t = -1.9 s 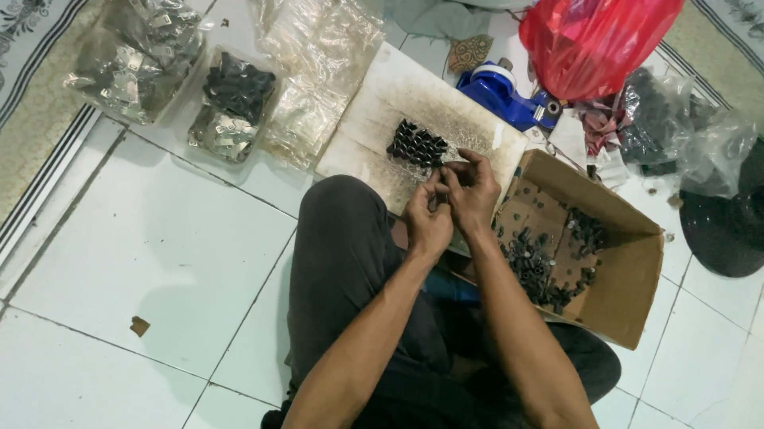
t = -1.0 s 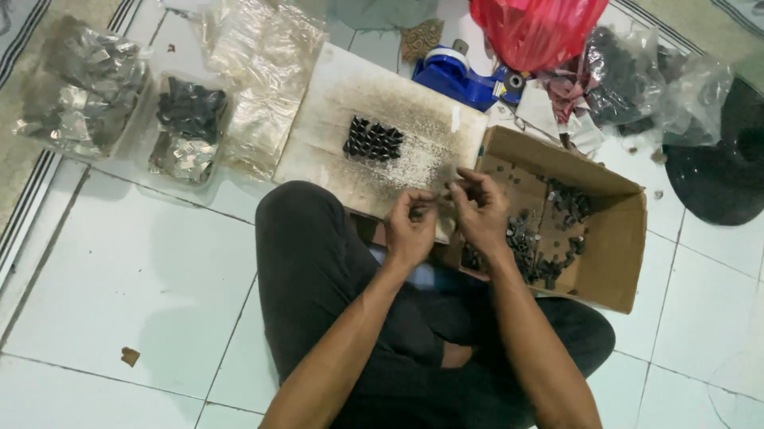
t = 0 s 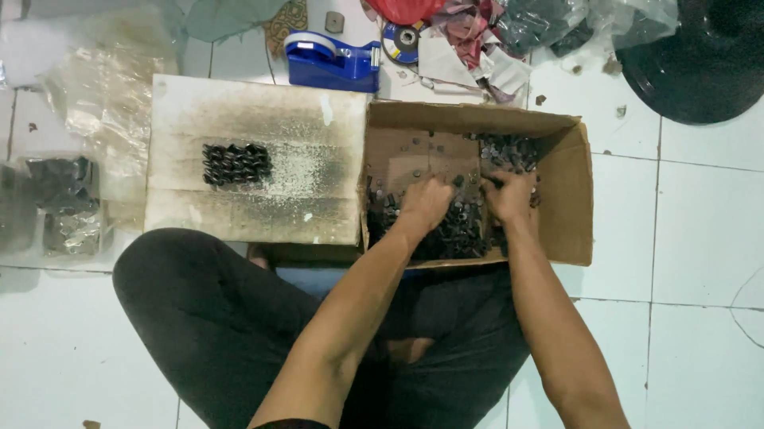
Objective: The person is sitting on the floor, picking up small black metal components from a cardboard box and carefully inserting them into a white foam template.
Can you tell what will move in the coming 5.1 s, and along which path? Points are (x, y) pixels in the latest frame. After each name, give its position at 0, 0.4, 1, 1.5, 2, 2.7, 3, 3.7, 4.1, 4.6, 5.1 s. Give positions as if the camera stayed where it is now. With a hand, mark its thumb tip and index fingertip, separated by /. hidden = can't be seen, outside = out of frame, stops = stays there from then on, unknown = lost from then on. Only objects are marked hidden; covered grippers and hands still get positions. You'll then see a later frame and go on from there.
small black metal component: hidden hidden (405, 186) (347, 200) (321, 203) (317, 211) (284, 195) (240, 188) (239, 190) (238, 186) hidden
small black metal component: hidden hidden (454, 187) (358, 199) (328, 200) (320, 210) (289, 193) (242, 186) (236, 190) (239, 181) hidden
left hand: (442, 196)/(441, 198) (428, 196)/(425, 196) (403, 181)/(407, 188) (349, 205)/(345, 195) (324, 206)/(319, 198) (326, 209)/(320, 202) (289, 199)/(284, 191) (251, 214)/(230, 193) (254, 213)/(234, 192) (270, 220)/(262, 201) (355, 226)/(363, 219)
right hand: (485, 178)/(490, 173) (476, 187)/(480, 180) (457, 188)/(462, 184) (366, 203)/(375, 194) (341, 203)/(347, 194) (334, 215)/(332, 203) (302, 198)/(303, 186) (260, 182)/(270, 184) (253, 184)/(265, 189) (309, 189)/(315, 181) (464, 185)/(472, 176)

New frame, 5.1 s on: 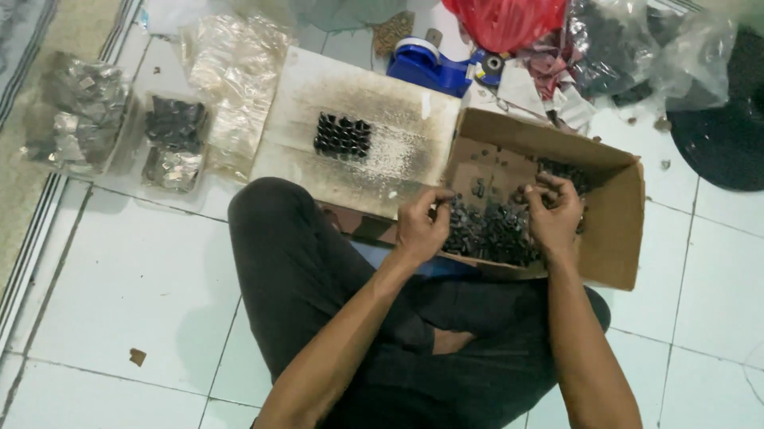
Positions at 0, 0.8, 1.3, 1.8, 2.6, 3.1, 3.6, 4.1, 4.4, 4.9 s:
small black metal component: hidden hidden hidden (498, 188) (431, 190) (429, 180) (409, 167) (378, 138) (375, 133) (369, 134)
small black metal component: hidden hidden hidden (506, 189) (439, 190) (441, 176) (418, 167) (379, 135) (376, 131) (371, 132)
left hand: (443, 201)/(453, 195) (489, 198)/(485, 189) (494, 192)/(492, 183) (501, 190)/(500, 183) (421, 197)/(420, 187) (411, 185)/(411, 175) (393, 175)/(390, 169) (384, 182)/(375, 154) (383, 180)/(374, 153) (385, 184)/(378, 161)
right hand: (533, 188)/(542, 181) (500, 199)/(499, 197) (505, 200)/(508, 194) (516, 192)/(522, 188) (436, 199)/(434, 192) (436, 182)/(435, 172) (405, 176)/(410, 165) (373, 135)/(374, 119) (364, 131)/(365, 113) (370, 139)/(372, 118)

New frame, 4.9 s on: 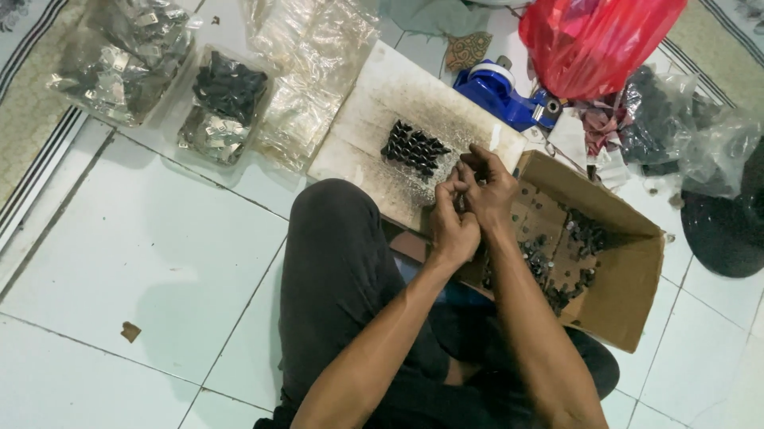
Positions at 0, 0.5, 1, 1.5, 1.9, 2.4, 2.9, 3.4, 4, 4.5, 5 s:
small black metal component: hidden hidden hidden hidden hidden hidden (528, 246) (526, 252) (526, 221) (505, 214) (495, 213)
small black metal component: hidden hidden hidden hidden hidden hidden (536, 253) (542, 249) (546, 227) (512, 214) (500, 216)
left hand: (463, 215)/(464, 190) (533, 264)/(546, 255) (535, 290)/(528, 272) (531, 283)/(528, 276) (545, 282)/(522, 260) (544, 253)/(543, 244) (546, 264)/(534, 253) (538, 247)/(537, 250) (530, 227)/(529, 214) (505, 219)/(502, 209) (497, 216)/(493, 207)
right hand: (461, 165)/(472, 145) (585, 241)/(590, 234) (579, 243)/(604, 247) (549, 264)/(544, 257) (563, 239)/(570, 229) (552, 255)/(549, 251) (535, 269)/(544, 248) (545, 258)/(563, 243) (552, 237)/(563, 231) (523, 223)/(529, 219) (507, 227)/(505, 220)

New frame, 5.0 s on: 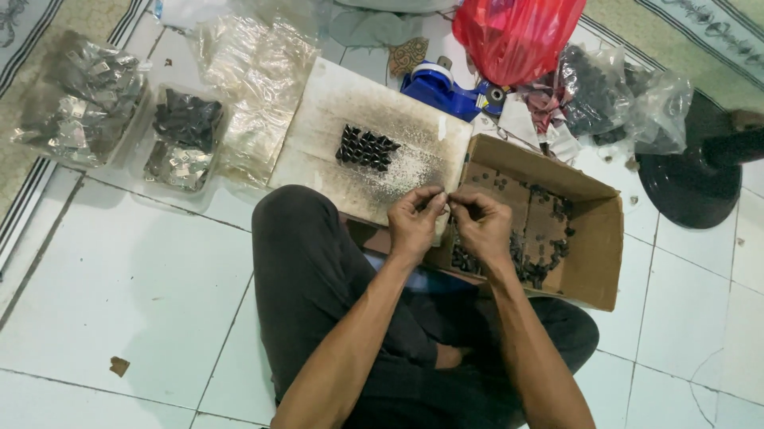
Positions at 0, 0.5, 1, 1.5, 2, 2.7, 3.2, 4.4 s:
small black metal component: (445, 195) (437, 186) (399, 159) (396, 158) (394, 157) (394, 157) hidden hidden
small black metal component: (450, 197) (440, 186) (400, 156) (398, 155) (396, 156) (396, 156) hidden hidden
left hand: (443, 196)/(439, 189) (431, 190)/(428, 186) (408, 205)/(406, 184) (403, 206)/(401, 182) (417, 205)/(415, 186) (502, 226)/(503, 221) (514, 206)/(506, 208) (496, 209)/(491, 206)
right hand: (455, 205)/(451, 198) (440, 193)/(442, 185) (404, 162)/(408, 158) (395, 159)/(400, 159) (419, 166)/(426, 163) (545, 223)/(551, 221) (517, 238)/(523, 243) (522, 220)/(528, 215)

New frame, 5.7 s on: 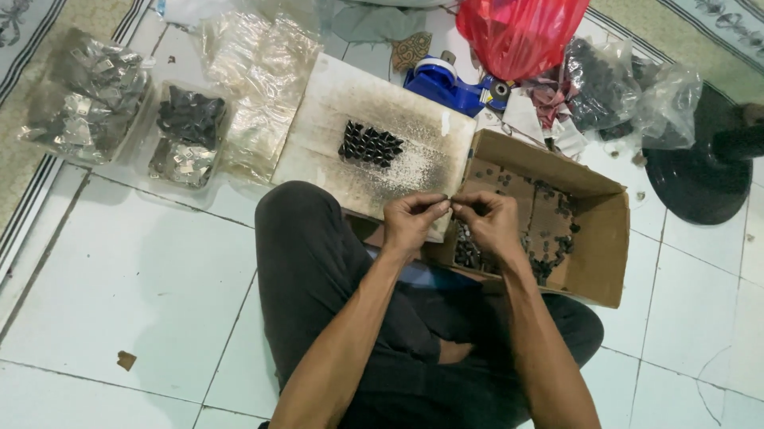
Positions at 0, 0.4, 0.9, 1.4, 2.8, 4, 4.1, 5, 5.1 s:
small black metal component: (448, 199) (444, 189) (398, 165) (390, 159) (391, 156) hidden hidden hidden hidden
small black metal component: (452, 201) (447, 188) (399, 162) (393, 157) (393, 154) hidden hidden hidden hidden
left hand: (452, 203)/(441, 193) (435, 195)/(430, 188) (395, 193)/(404, 187) (393, 200)/(400, 187) (400, 201)/(405, 189) (506, 224)/(503, 220) (523, 203)/(508, 214) (509, 204)/(504, 201) (506, 207)/(500, 201)
right hand: (454, 208)/(456, 199) (449, 198)/(452, 185) (405, 168)/(411, 160) (397, 164)/(403, 162) (407, 173)/(405, 169) (512, 227)/(514, 223) (510, 233)/(512, 232) (526, 217)/(532, 214) (521, 216)/(527, 211)

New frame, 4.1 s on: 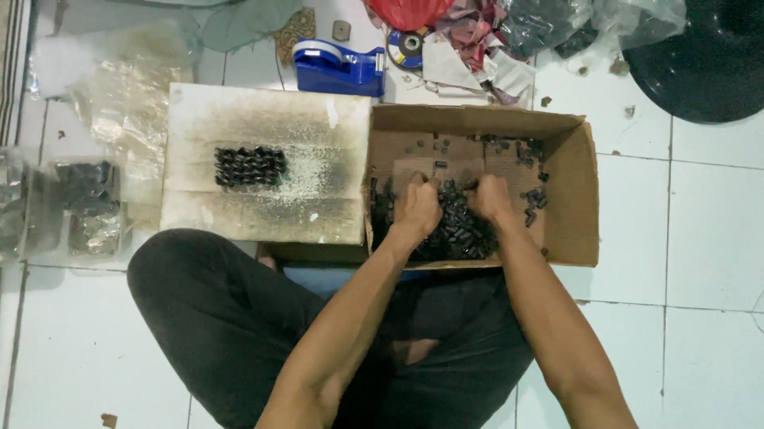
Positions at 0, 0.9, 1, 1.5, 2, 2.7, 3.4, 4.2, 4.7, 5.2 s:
small black metal component: hidden (415, 185) (412, 185) (370, 199) (332, 210) (315, 196) (266, 186) (265, 178) hidden hidden
small black metal component: hidden (449, 186) (435, 189) (374, 201) (332, 211) (322, 193) (270, 183) (265, 174) hidden hidden
left hand: (444, 174)/(436, 189) (410, 188)/(410, 182) (405, 192)/(404, 184) (363, 207)/(359, 197) (325, 213)/(322, 204) (310, 200)/(304, 194) (267, 221)/(270, 211) (279, 221)/(271, 209) (382, 229)/(387, 218) (433, 184)/(433, 181)
right hand: (472, 197)/(475, 194) (451, 189)/(459, 184) (436, 193)/(443, 186) (380, 205)/(385, 198) (344, 215)/(337, 210) (328, 201)/(331, 188) (280, 187)/(279, 171) (287, 194)/(293, 188) (462, 181)/(467, 177) (472, 186)/(470, 181)

